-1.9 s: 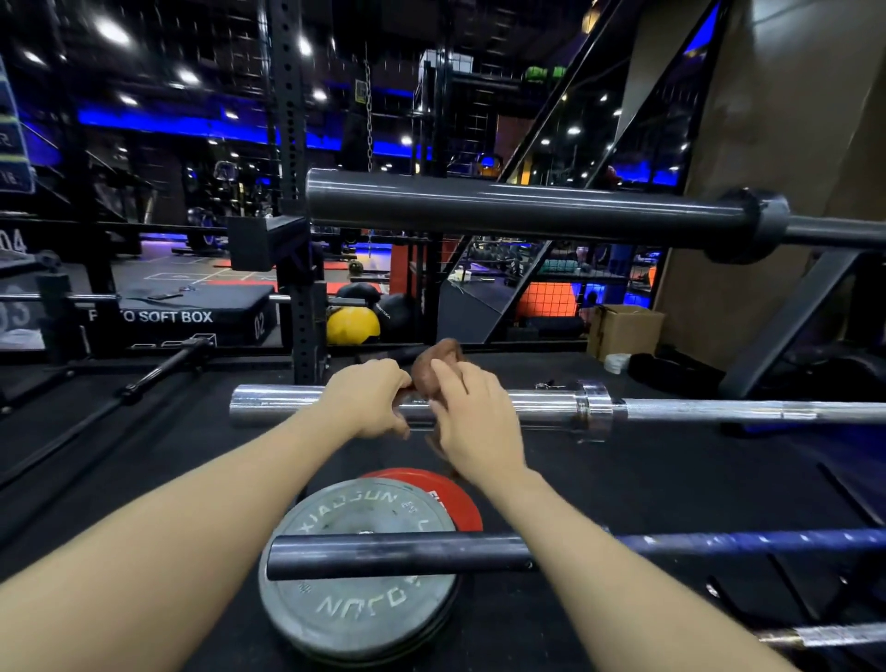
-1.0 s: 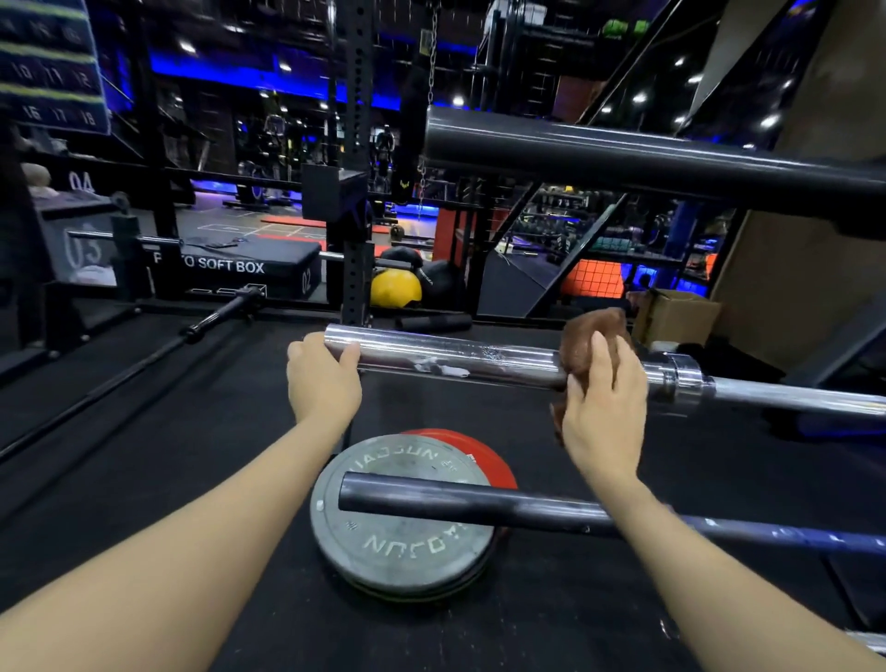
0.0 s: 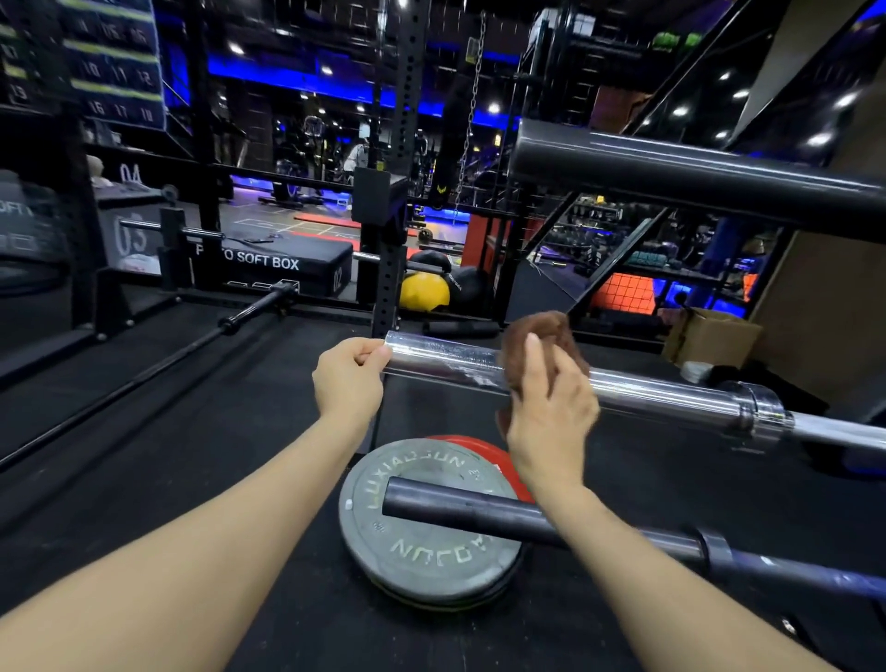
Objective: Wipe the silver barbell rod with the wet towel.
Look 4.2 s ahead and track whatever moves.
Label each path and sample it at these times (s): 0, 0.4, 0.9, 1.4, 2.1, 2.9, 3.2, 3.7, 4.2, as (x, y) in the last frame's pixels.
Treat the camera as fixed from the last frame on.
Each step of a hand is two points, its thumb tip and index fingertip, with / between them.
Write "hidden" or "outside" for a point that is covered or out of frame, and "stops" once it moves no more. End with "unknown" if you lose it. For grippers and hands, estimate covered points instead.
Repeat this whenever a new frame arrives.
brown towel: (537, 353) (510, 360) (409, 335) (371, 410) (658, 407) (674, 389) (524, 349) (604, 376) (464, 359)
left hand: (379, 344)/(384, 343) (379, 342)/(384, 346) (372, 330)/(381, 349) (349, 357)/(351, 381) (654, 370)/(656, 379) (438, 353)/(372, 345) (398, 342)/(378, 343) (381, 337)/(382, 355) (376, 347)/(383, 352)
right hand: (511, 397)/(537, 339) (494, 410)/(525, 339) (395, 391)/(416, 320) (389, 393)/(390, 350) (651, 410)/(694, 349) (666, 392)/(708, 363) (519, 361)/(536, 326) (597, 392)/(630, 353) (466, 379)/(488, 323)

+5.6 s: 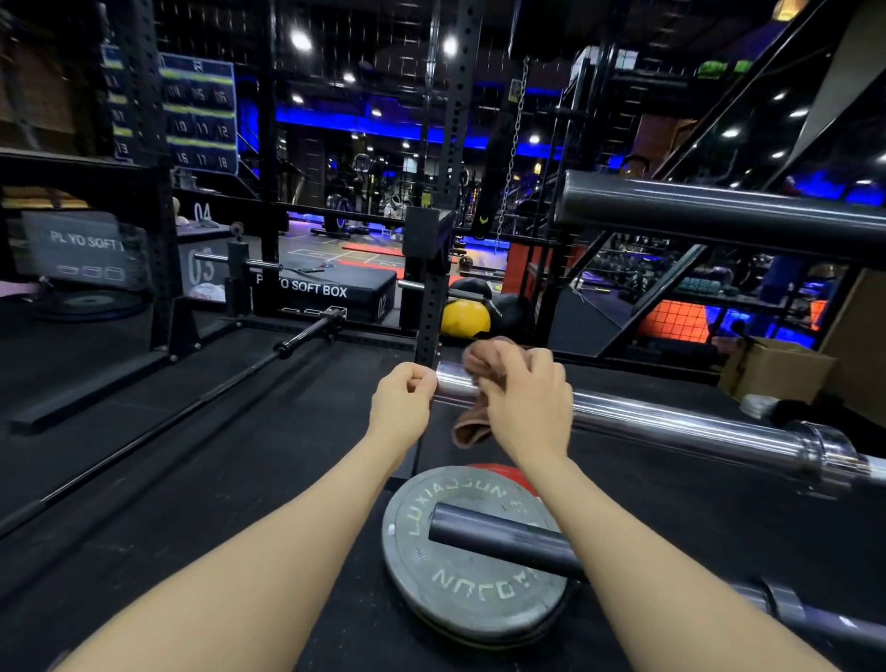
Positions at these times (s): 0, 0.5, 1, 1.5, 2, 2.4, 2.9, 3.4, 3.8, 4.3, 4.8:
brown towel: (485, 384) (676, 416) (758, 438) (773, 445) (664, 417) (680, 419) (455, 366) (557, 402) (711, 435) (764, 447) (751, 438)
left hand: (429, 374)/(437, 383) (471, 390)/(438, 371) (654, 486)/(663, 418) (690, 464)/(647, 425) (598, 396)/(580, 377) (482, 373)/(432, 372) (425, 376)/(438, 365) (441, 393)/(444, 393) (480, 405)/(451, 365) (659, 468)/(665, 406) (670, 458)/(643, 409)
right hand: (485, 376)/(498, 345) (676, 430)/(698, 394) (751, 460)/(785, 415) (773, 460)/(801, 411) (666, 412)/(688, 377) (674, 424)/(709, 393) (447, 399)/(459, 344) (578, 462)/(561, 392) (710, 498)/(730, 417) (762, 459)/(797, 425) (760, 436)/(775, 401)

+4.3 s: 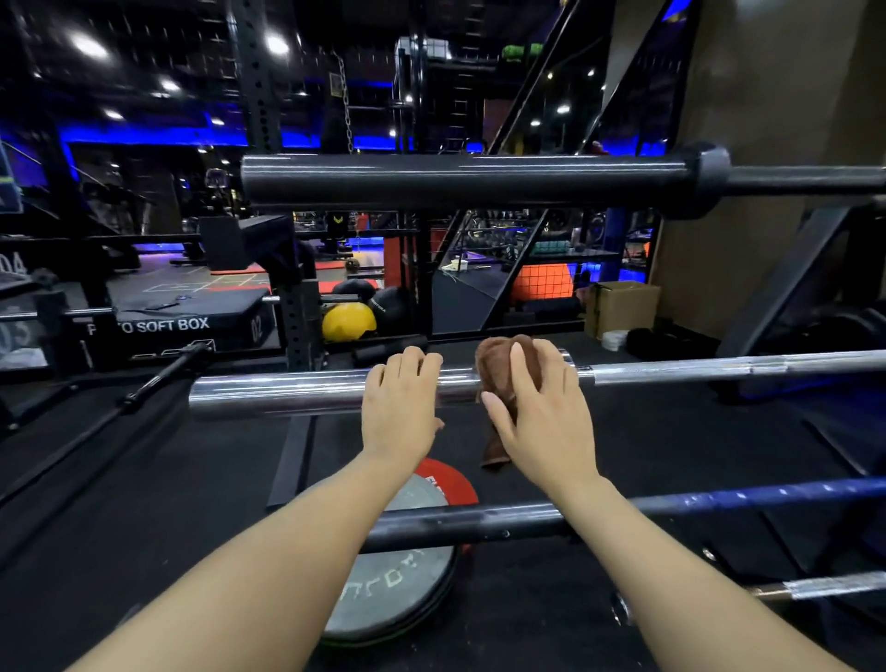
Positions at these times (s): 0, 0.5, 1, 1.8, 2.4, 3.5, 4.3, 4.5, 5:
brown towel: (501, 380) (499, 375) (474, 381) (456, 366) (207, 381) (228, 391) (474, 385) (505, 387) (590, 375)
left hand: (440, 423)/(433, 365) (441, 411)/(424, 372) (441, 405)/(430, 372) (211, 387)/(172, 396) (177, 403)/(195, 419) (177, 383)/(192, 396) (253, 390)/(222, 370) (361, 371)/(347, 348) (492, 391)/(485, 344)
right hand: (496, 391)/(526, 354) (504, 371)/(512, 337) (479, 384)/(490, 343) (458, 366)/(472, 335) (209, 420)/(194, 364) (224, 429)/(222, 398) (481, 431)/(472, 386) (528, 456)/(507, 387) (595, 377)/(598, 324)

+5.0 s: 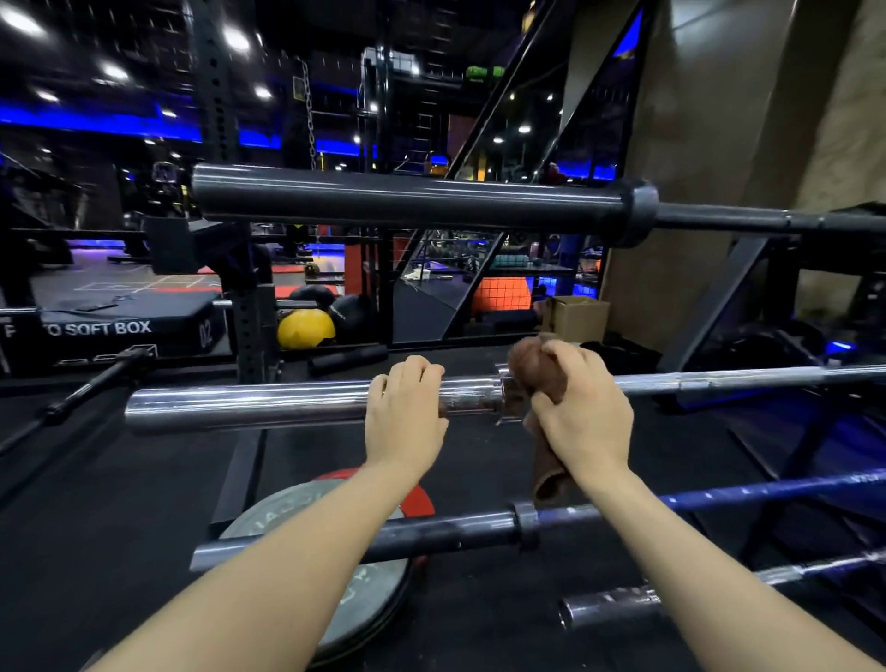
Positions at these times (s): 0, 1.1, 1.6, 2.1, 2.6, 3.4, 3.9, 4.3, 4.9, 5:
brown towel: (539, 391) (479, 457) (498, 489) (527, 413) (540, 446) (592, 378) (520, 406) (518, 407) (604, 403) (598, 397)
left hand: (447, 405)/(441, 360) (407, 409)/(414, 383) (400, 404)/(409, 380) (474, 410)/(470, 371) (463, 408)/(462, 381) (490, 401)/(484, 350) (513, 405)/(499, 383) (507, 406)/(500, 385) (532, 429)/(510, 362) (531, 441)/(515, 375)
right hand: (542, 393)/(546, 343) (483, 430)/(478, 403) (491, 453)/(477, 434) (523, 385)/(516, 351) (549, 424)/(528, 407) (591, 339)/(585, 319) (520, 357)/(517, 355) (525, 366)/(517, 365) (607, 359)/(596, 352) (600, 369)/(589, 352)

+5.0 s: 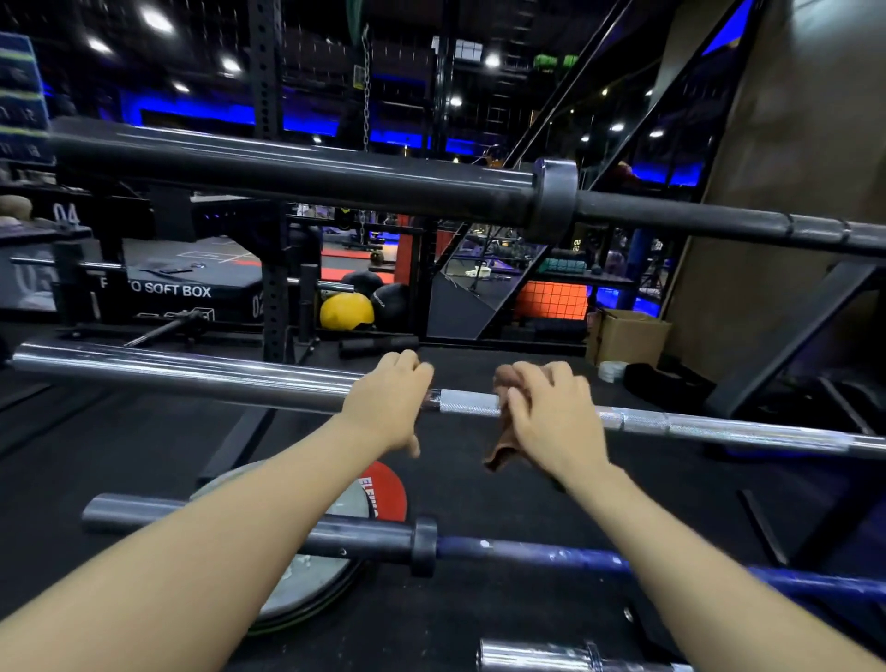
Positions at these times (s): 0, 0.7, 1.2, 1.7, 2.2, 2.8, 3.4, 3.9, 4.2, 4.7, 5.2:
brown towel: (511, 418) (442, 420) (449, 420) (444, 395) (437, 382) (437, 391) (472, 393) (454, 391) (524, 396) (580, 403) (565, 428)
left hand: (420, 454)/(424, 379) (405, 415)/(417, 391) (399, 420)/(415, 393) (405, 419)/(416, 393) (401, 412)/(413, 393) (405, 419)/(415, 395) (402, 426)/(416, 393) (400, 415)/(414, 392) (405, 411)/(419, 390) (502, 417)/(492, 373) (519, 411)/(507, 406)
right hand: (514, 385)/(515, 365) (450, 373)/(455, 366) (462, 374)/(456, 364) (428, 410)/(449, 382) (448, 442)/(441, 381) (447, 446)/(445, 380) (484, 445)/(480, 380) (456, 428)/(457, 364) (509, 426)/(520, 370) (579, 432)/(581, 370) (559, 378)/(563, 389)

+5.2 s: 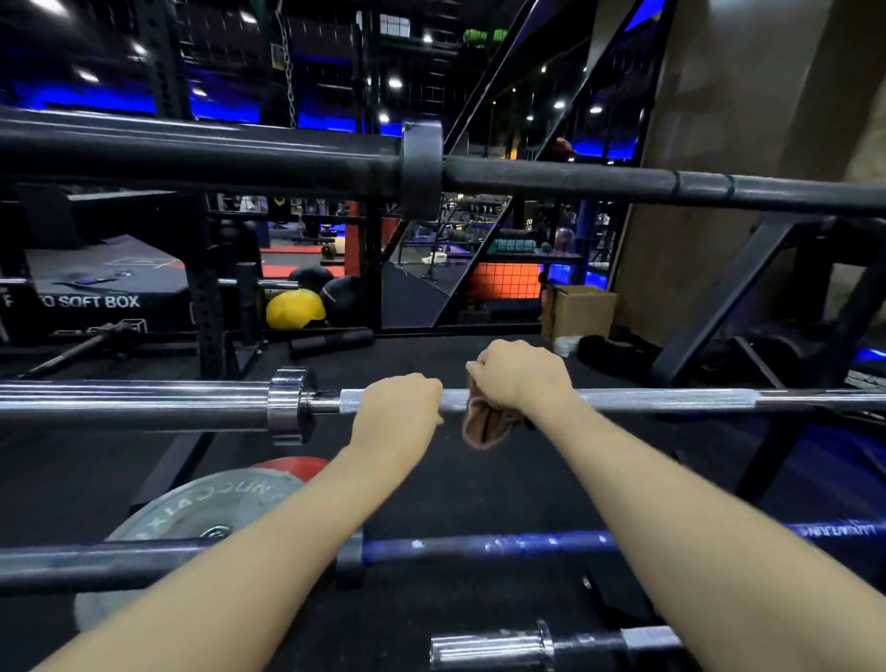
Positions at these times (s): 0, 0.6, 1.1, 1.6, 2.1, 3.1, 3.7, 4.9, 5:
brown towel: (489, 413) (481, 412) (471, 418) (475, 401) (472, 418) (506, 414) (567, 400) (529, 410) (525, 412)
left hand: (436, 401)/(424, 397) (440, 399)/(428, 396) (432, 392)/(428, 400) (441, 402)/(426, 400) (439, 407)/(426, 406) (438, 412)/(426, 410) (522, 407)/(503, 383) (510, 392)/(504, 389) (514, 394)/(507, 388)
right hand: (478, 361)/(486, 372) (483, 351)/(487, 357) (466, 358)/(468, 365) (470, 396)/(476, 370) (465, 367)/(462, 372) (502, 376)/(510, 387) (569, 386)/(568, 380) (527, 367)/(525, 369) (528, 365)/(527, 368)

